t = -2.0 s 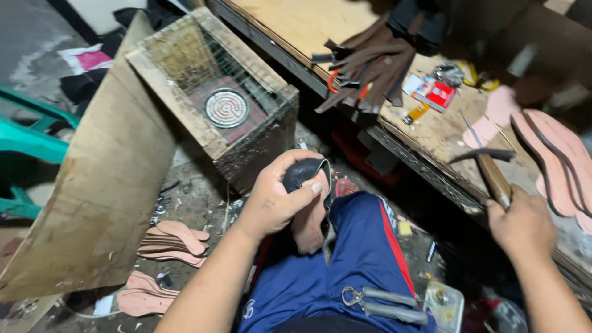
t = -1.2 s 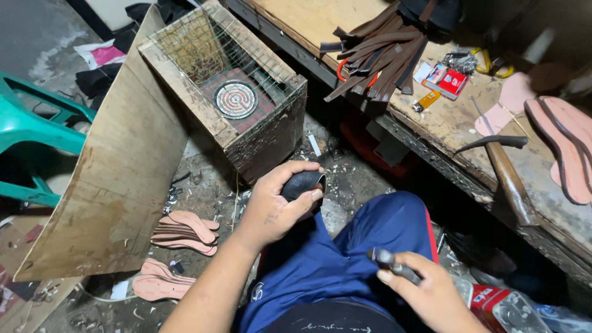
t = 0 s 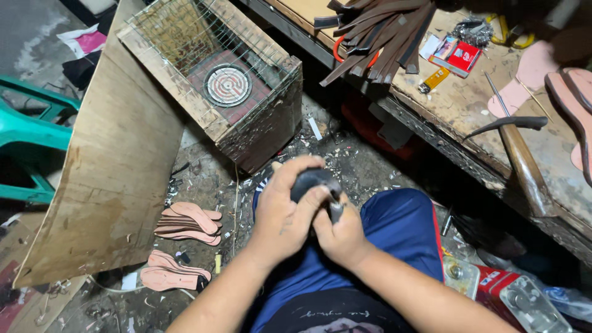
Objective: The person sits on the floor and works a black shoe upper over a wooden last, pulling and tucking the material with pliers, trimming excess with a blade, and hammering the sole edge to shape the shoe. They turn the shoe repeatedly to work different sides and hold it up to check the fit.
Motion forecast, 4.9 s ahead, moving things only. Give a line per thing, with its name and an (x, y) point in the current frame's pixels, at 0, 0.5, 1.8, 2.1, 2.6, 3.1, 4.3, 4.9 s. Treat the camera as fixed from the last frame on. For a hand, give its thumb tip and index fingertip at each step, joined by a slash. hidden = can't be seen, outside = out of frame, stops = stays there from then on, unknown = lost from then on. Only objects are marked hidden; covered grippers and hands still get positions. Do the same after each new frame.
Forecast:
black shoe on a last: (312, 184) (286, 180) (309, 184) (324, 184) (274, 183) (269, 200) (266, 188) (280, 189)
grey-handled pliers: (334, 208) (333, 229) (348, 207) (356, 203) (299, 195) (272, 226) (268, 210) (302, 210)
left hand: (319, 189)/(314, 163) (290, 185)/(295, 162) (314, 191)/(307, 161) (329, 195)/(321, 162) (279, 188)/(274, 162) (258, 197)/(267, 174) (259, 186)/(265, 166) (283, 192)/(286, 171)
right hand: (316, 210)/(316, 194) (332, 235)/(311, 230) (345, 216)/(342, 174) (371, 215)/(362, 178) (298, 200)/(306, 183) (306, 257)/(306, 208) (284, 207)/(293, 184) (325, 215)/(338, 199)

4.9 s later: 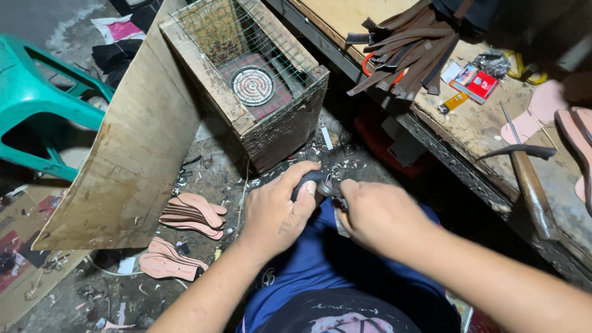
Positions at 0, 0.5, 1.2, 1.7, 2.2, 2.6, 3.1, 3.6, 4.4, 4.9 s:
black shoe on a last: (308, 183) (306, 189) (313, 191) (314, 189) (315, 182) (316, 193) (313, 189) (299, 184) (310, 201) (283, 188)
grey-handled pliers: (337, 199) (325, 217) (341, 208) (342, 204) (335, 191) (328, 211) (333, 199) (316, 202) (327, 215) (313, 214)
left hand: (311, 186)/(315, 168) (296, 195)/(305, 175) (314, 201)/(313, 178) (316, 199)/(316, 179) (319, 193)/(316, 175) (308, 201)/(315, 179) (316, 197)/(313, 176) (304, 186)/(302, 173) (311, 205)/(311, 187) (291, 188)/(288, 176)
right hand: (342, 215)/(356, 201) (326, 250)/(324, 231) (344, 227)/(343, 205) (331, 214)/(340, 203) (365, 201)/(367, 193) (336, 230)/(339, 216) (357, 215)/(350, 198) (314, 224)/(326, 209) (337, 243)/(336, 221) (308, 233)/(301, 216)

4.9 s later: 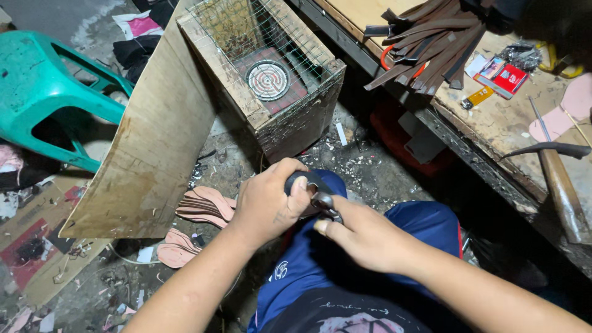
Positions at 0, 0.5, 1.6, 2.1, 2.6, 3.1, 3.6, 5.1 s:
black shoe on a last: (298, 183) (329, 201) (315, 194) (316, 186) (362, 207) stops
grey-handled pliers: (327, 210) (352, 222) (328, 237) (325, 204) (354, 222) (351, 244) (348, 219) (339, 222)
left hand: (306, 183)/(304, 171) (331, 212)/(327, 189) (314, 199)/(304, 183) (313, 188)/(305, 174) (342, 207)/(347, 195) (340, 200)/(341, 188) (338, 201)/(341, 188) (339, 207)/(342, 195)
right hand: (322, 229)/(315, 212) (349, 244)/(356, 240) (328, 236)/(313, 234) (319, 211)/(327, 203) (354, 257)/(367, 240) (349, 241)/(337, 226) (345, 227)/(355, 218) (344, 247)/(354, 236)

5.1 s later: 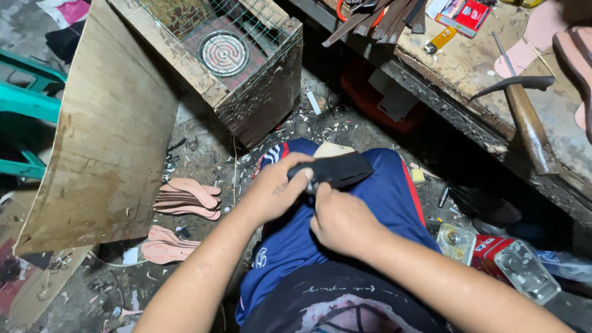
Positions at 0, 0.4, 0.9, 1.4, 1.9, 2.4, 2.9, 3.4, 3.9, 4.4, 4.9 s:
black shoe on a last: (333, 169) (333, 167) (332, 168) (333, 171) (331, 169) (334, 162) (341, 163) (342, 164) (344, 167) (338, 189) (349, 198)
grey-handled pliers: (314, 190) (315, 210) (323, 202) (322, 196) (315, 190) (311, 187) (325, 221) (329, 200) (388, 250) (397, 258) (397, 258)
wooden-handled hammer: (528, 122) (528, 122) (528, 122) (528, 122) (528, 122) (528, 122) (528, 122) (528, 122) (528, 122) (525, 113) (444, 202)
left hand: (308, 174)/(311, 161) (306, 170)/(308, 158) (305, 174)/(305, 164) (305, 181)/(302, 170) (305, 178)/(308, 165) (302, 179)/(301, 165) (306, 183)/(308, 162) (318, 182)/(312, 160) (318, 193)/(317, 168) (349, 153)/(340, 151) (381, 141)/(386, 157)
right hand: (322, 214)/(330, 202) (320, 207)/(305, 203) (320, 214)/(320, 208) (320, 203)/(325, 193) (318, 211)/(325, 195) (320, 203)/(325, 192) (322, 212)/(313, 209) (328, 213)/(335, 209) (386, 267)/(386, 227) (502, 144)/(542, 122) (423, 217)/(426, 209)

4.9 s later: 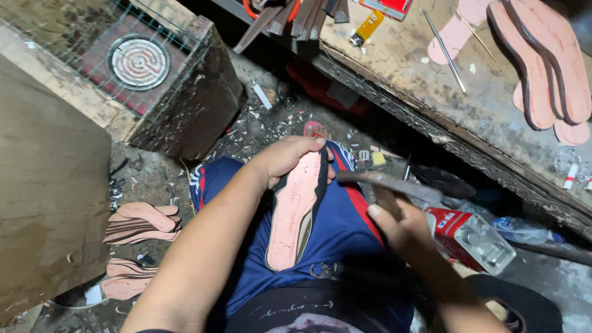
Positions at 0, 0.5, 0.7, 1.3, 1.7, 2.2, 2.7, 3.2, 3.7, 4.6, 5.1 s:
black shoe on a last: (297, 208) (298, 208) (295, 209) (295, 211) (297, 206) (259, 193) (258, 199) (252, 203) (252, 196) (192, 220) (197, 220)
wooden-handled hammer: (388, 202) (362, 213) (366, 192) (361, 198) (364, 186) (335, 200) (229, 235) outside (211, 225) (289, 208) (152, 332)
left hand: (320, 141)/(329, 157) (323, 143)/(328, 161) (316, 138)/(326, 159) (320, 135)/(332, 149) (329, 128)/(337, 150) (217, 173)/(217, 159) (249, 212)/(241, 181) (239, 204)/(233, 187) (244, 193)/(243, 180) (196, 235)/(184, 184) (209, 234)/(201, 192)
right hand: (377, 210)/(380, 200) (350, 218)/(359, 211) (362, 216)/(366, 208) (353, 205)/(364, 198) (352, 206)/(361, 197) (345, 222)/(346, 205) (304, 236)/(305, 199) (260, 252)/(272, 219) (289, 222)/(296, 202) (330, 202)/(331, 155) (292, 236)/(275, 199)

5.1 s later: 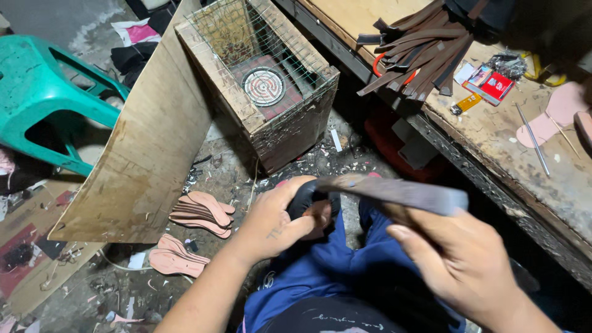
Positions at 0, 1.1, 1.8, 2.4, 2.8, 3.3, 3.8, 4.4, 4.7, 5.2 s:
black shoe on a last: (312, 207) (283, 200) (285, 197) (313, 200) (305, 189) (343, 220) (341, 241) (335, 216) (340, 220) (354, 233)
grey-handled pliers: (404, 302) (404, 302) (404, 302) (404, 302) (404, 302) (404, 302) (404, 302) (438, 329) (431, 310) (431, 310)
wooden-handled hammer: (407, 209) (364, 192) (411, 181) (554, 171) (559, 172) (569, 187) stops
left hand: (318, 220)/(321, 187) (279, 197)/(267, 177) (284, 193)/(269, 165) (326, 215)/(317, 175) (306, 167)/(297, 141) (314, 161)/(318, 134) (326, 215)/(348, 211) (323, 212)/(335, 188) (333, 216)/(343, 198) (346, 242)/(359, 222)
right hand: (397, 237)/(393, 204) (362, 219)/(368, 190) (407, 195)/(408, 182) (543, 173)/(572, 158) (548, 176)/(569, 169) (384, 249)/(359, 237) (402, 241)/(416, 209) outside/(442, 316) (418, 265)/(415, 250) (385, 213)/(377, 190)

